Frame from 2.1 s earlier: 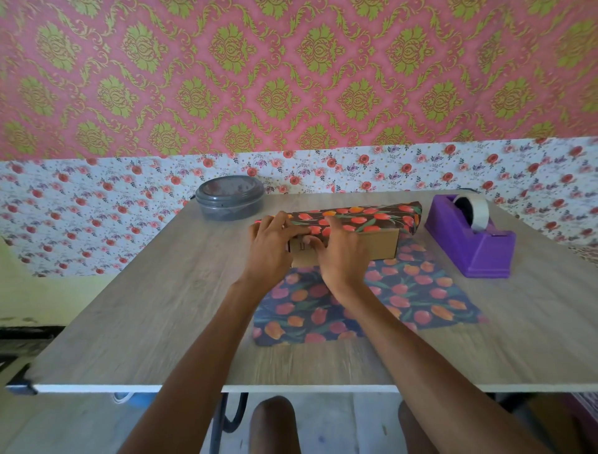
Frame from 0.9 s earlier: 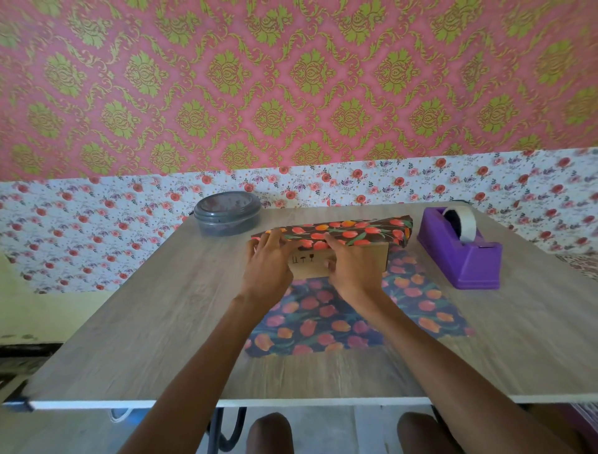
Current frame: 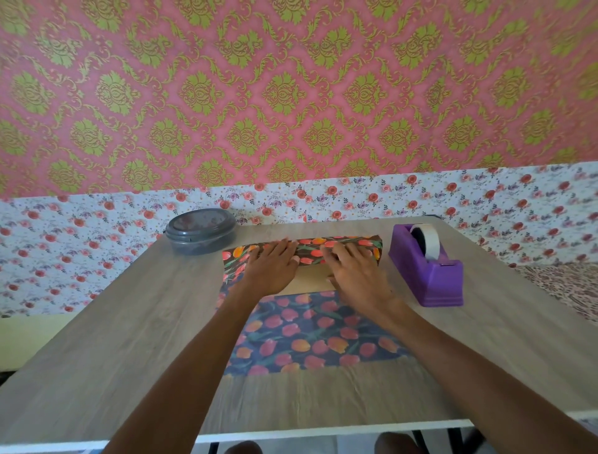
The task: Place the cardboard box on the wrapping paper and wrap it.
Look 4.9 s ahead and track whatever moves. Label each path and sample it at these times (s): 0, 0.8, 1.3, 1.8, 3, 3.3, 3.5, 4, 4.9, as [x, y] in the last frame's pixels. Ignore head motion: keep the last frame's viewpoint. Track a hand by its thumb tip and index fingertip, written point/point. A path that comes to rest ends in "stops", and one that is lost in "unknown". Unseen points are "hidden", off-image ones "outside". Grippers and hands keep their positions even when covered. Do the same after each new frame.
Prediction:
brown cardboard box: [311, 277] [308, 290] hidden hidden hidden hidden hidden hidden hidden
tulip-print wrapping paper: [308, 309] [308, 300] [308, 293] [306, 285] [309, 304] [311, 299] [311, 305] [310, 306] [314, 281]
left hand: [296, 258]/[294, 242] [309, 278]/[288, 233] [304, 302]/[295, 247] [306, 284]/[294, 240] [301, 271]/[295, 276] [291, 266]/[282, 278] [290, 285]/[290, 275] [298, 274]/[293, 274] [303, 262]/[296, 254]
right hand: [335, 282]/[331, 250] [328, 285]/[334, 273] [331, 297]/[323, 246] [327, 303]/[327, 249] [334, 338]/[326, 270] [315, 320]/[319, 264] [330, 328]/[322, 268] [330, 333]/[325, 270] [308, 315]/[337, 255]

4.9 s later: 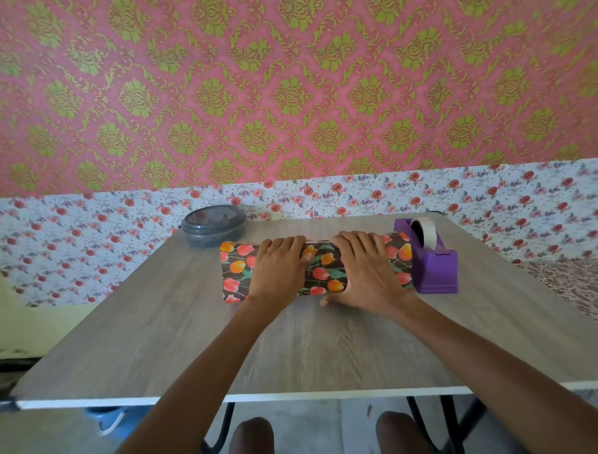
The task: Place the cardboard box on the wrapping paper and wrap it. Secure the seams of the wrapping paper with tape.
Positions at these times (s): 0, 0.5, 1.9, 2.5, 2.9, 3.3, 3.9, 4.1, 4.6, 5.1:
tulip-print wrapping paper: [318, 268] [316, 274] [318, 273] [319, 298] [292, 299] [282, 290] [302, 283] stops
left hand: [307, 250]/[302, 243] [303, 279]/[303, 243] [303, 291]/[306, 247] [290, 298]/[292, 255] [264, 261]/[289, 252] [293, 272]/[302, 260] [310, 289]/[315, 259] [307, 280]/[315, 259] [323, 281]/[315, 264] [320, 278]/[331, 252]
right hand: [312, 297]/[339, 245] [333, 286]/[331, 240] [328, 288]/[324, 255] [313, 265]/[323, 281] [311, 278]/[318, 278] [299, 276]/[314, 282] [323, 292]/[335, 265] [329, 284]/[334, 262] [341, 278]/[343, 269] [383, 274]/[367, 261]

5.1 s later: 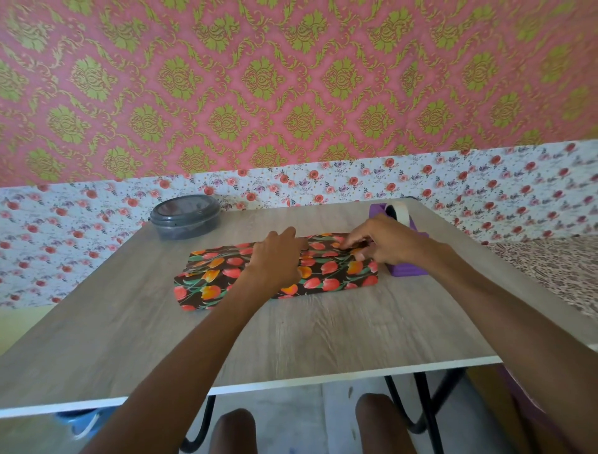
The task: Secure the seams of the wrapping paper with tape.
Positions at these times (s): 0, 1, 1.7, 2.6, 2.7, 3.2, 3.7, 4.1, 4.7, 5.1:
tulip-print wrapping paper: [280, 270] [279, 270] [281, 268] [263, 267] [264, 266] [265, 267] [269, 264] stops
left hand: [295, 265]/[306, 239] [300, 265]/[304, 235] [292, 260]/[298, 243] [275, 271]/[292, 235] [273, 272]/[292, 236] [275, 262]/[296, 232] [284, 270]/[298, 239] [284, 260]/[295, 241] [279, 269]/[281, 258] [270, 265]/[255, 230]
right hand: [358, 258]/[342, 246] [374, 237]/[356, 232] [370, 245]/[361, 246] [338, 224]/[346, 228] [334, 229]/[341, 232] [344, 226]/[354, 225] [356, 229]/[362, 226] [312, 244]/[303, 239] [297, 224]/[300, 240] [289, 237]/[291, 224]

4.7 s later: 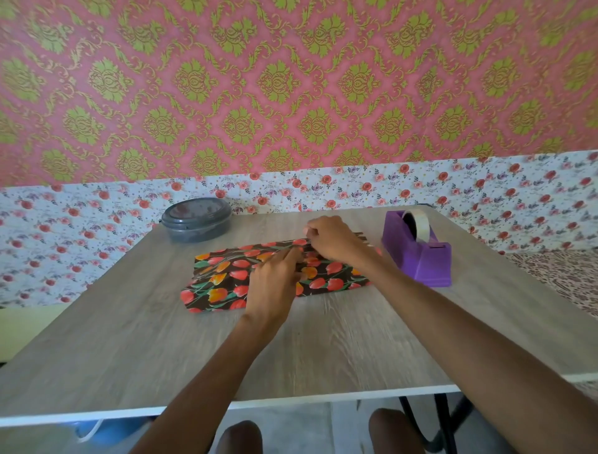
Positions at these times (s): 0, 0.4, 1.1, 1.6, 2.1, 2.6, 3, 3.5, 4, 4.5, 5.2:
tulip-print wrapping paper: [283, 271] [285, 270] [306, 265] [308, 262] stops
left hand: [294, 277]/[297, 267] [285, 273]/[269, 236] [301, 269]/[278, 255] [292, 261]/[290, 259] [309, 253]/[299, 238] [323, 261]/[325, 255] [313, 272]/[325, 261] stops
right hand: [313, 231]/[316, 247] [304, 244]/[305, 231] [326, 245]/[329, 238] [336, 268]/[333, 249] [337, 253]/[335, 250] [344, 253]/[345, 252] [446, 235]/[443, 242] [427, 248]/[431, 246] [427, 234]/[429, 232] [430, 246]/[435, 245] [432, 254]/[435, 254]

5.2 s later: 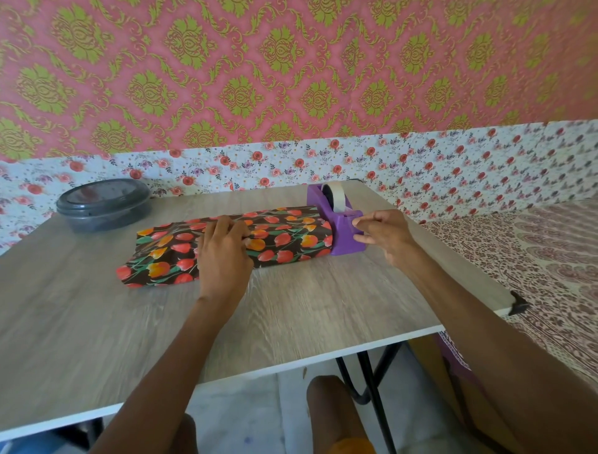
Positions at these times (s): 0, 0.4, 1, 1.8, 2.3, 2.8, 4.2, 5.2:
piece of clear tape: [352, 217] [358, 221] [260, 216] [243, 233] hidden hidden hidden hidden
left hand: [237, 249]/[244, 238] [242, 243]/[245, 231] [230, 249]/[221, 206] [221, 256]/[214, 207] [221, 256]/[218, 207] [228, 256]/[224, 210] [219, 253]/[214, 211] [233, 236]/[237, 231]
right hand: [352, 224]/[356, 224] [360, 223]/[361, 223] [258, 211]/[299, 189] [248, 231]/[257, 230] [247, 230]/[259, 233] [250, 233]/[259, 240] [252, 241]/[249, 213] [249, 239]/[249, 223]

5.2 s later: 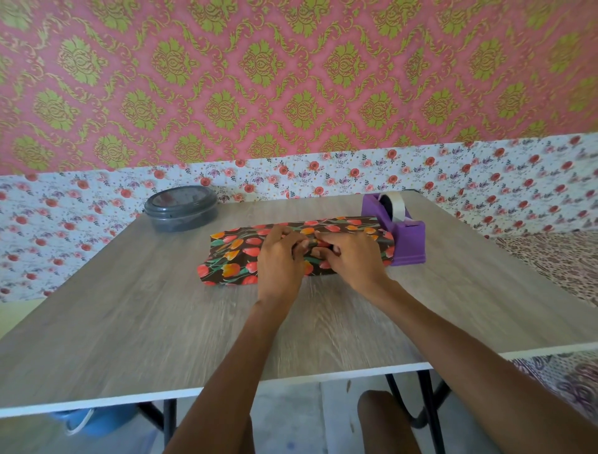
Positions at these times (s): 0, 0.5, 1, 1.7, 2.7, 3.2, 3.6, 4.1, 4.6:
piece of clear tape: hidden hidden hidden hidden [415, 226] [424, 244] [419, 229] [350, 232] [342, 237]
left hand: [300, 242]/[303, 237] [305, 247]/[305, 240] [288, 240]/[290, 231] [349, 241]/[340, 223] [413, 238]/[398, 231] [416, 240]/[398, 234] [368, 215]/[373, 203] [320, 249]/[326, 235] [319, 252]/[326, 242]
right hand: [314, 246]/[314, 230] [313, 246]/[311, 241] [322, 250]/[321, 230] [425, 216]/[427, 229] [416, 234]/[418, 233] [426, 243]/[428, 243] [418, 231]/[416, 227] [349, 230]/[392, 210] [342, 236]/[350, 240]

